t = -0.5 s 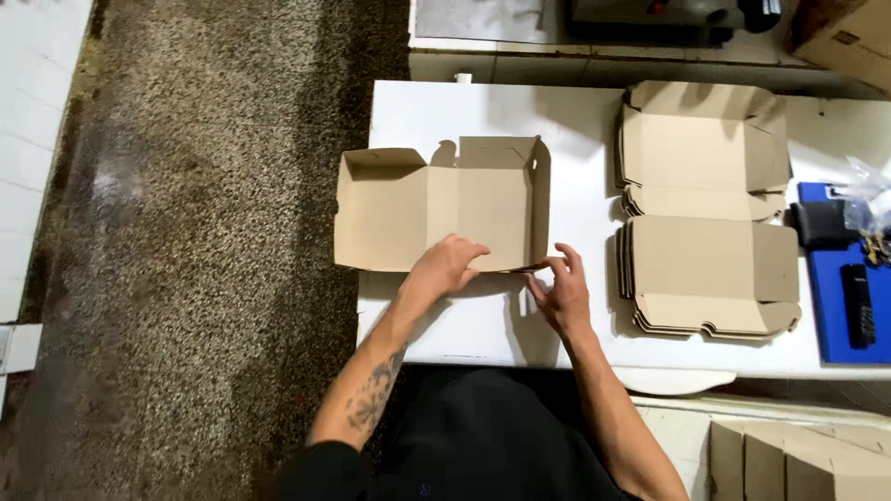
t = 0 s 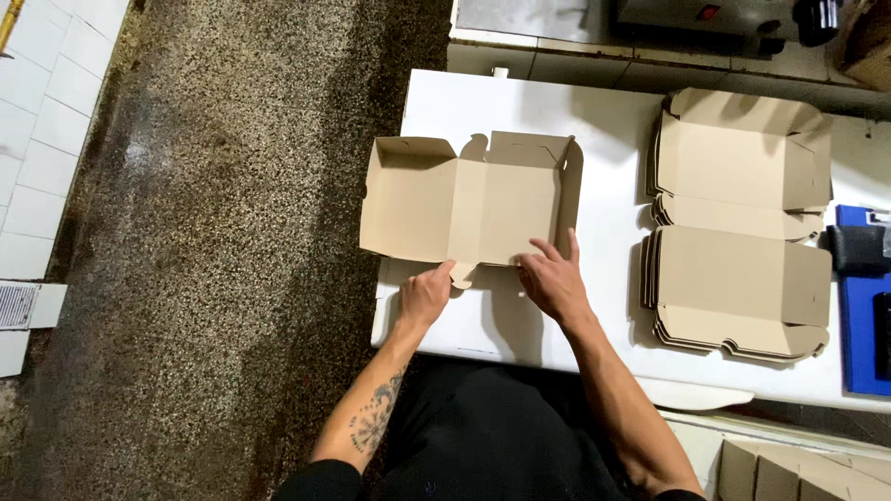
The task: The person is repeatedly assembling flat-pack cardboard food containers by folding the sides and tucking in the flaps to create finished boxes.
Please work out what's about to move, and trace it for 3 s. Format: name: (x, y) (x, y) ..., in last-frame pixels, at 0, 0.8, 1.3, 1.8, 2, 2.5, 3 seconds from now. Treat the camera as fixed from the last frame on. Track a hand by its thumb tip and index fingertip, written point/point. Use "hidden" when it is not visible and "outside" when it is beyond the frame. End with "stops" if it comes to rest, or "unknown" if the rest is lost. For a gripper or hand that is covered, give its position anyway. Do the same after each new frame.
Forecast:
partly folded brown cardboard clamshell box: (471, 206) (489, 197) (502, 195) (516, 201) (512, 205) (532, 207) (547, 206)
left hand: (444, 277)/(454, 265) (488, 267)/(489, 272) (494, 270)/(499, 261) (535, 280)/(527, 264) (538, 284)/(519, 260) (488, 265)/(508, 254) (507, 267)/(508, 257)
right hand: (519, 271)/(518, 261) (523, 271)/(519, 266) (516, 288)/(510, 269) (605, 278)/(606, 258) (581, 293)/(572, 273) (540, 271)/(539, 247) (549, 271)/(554, 268)

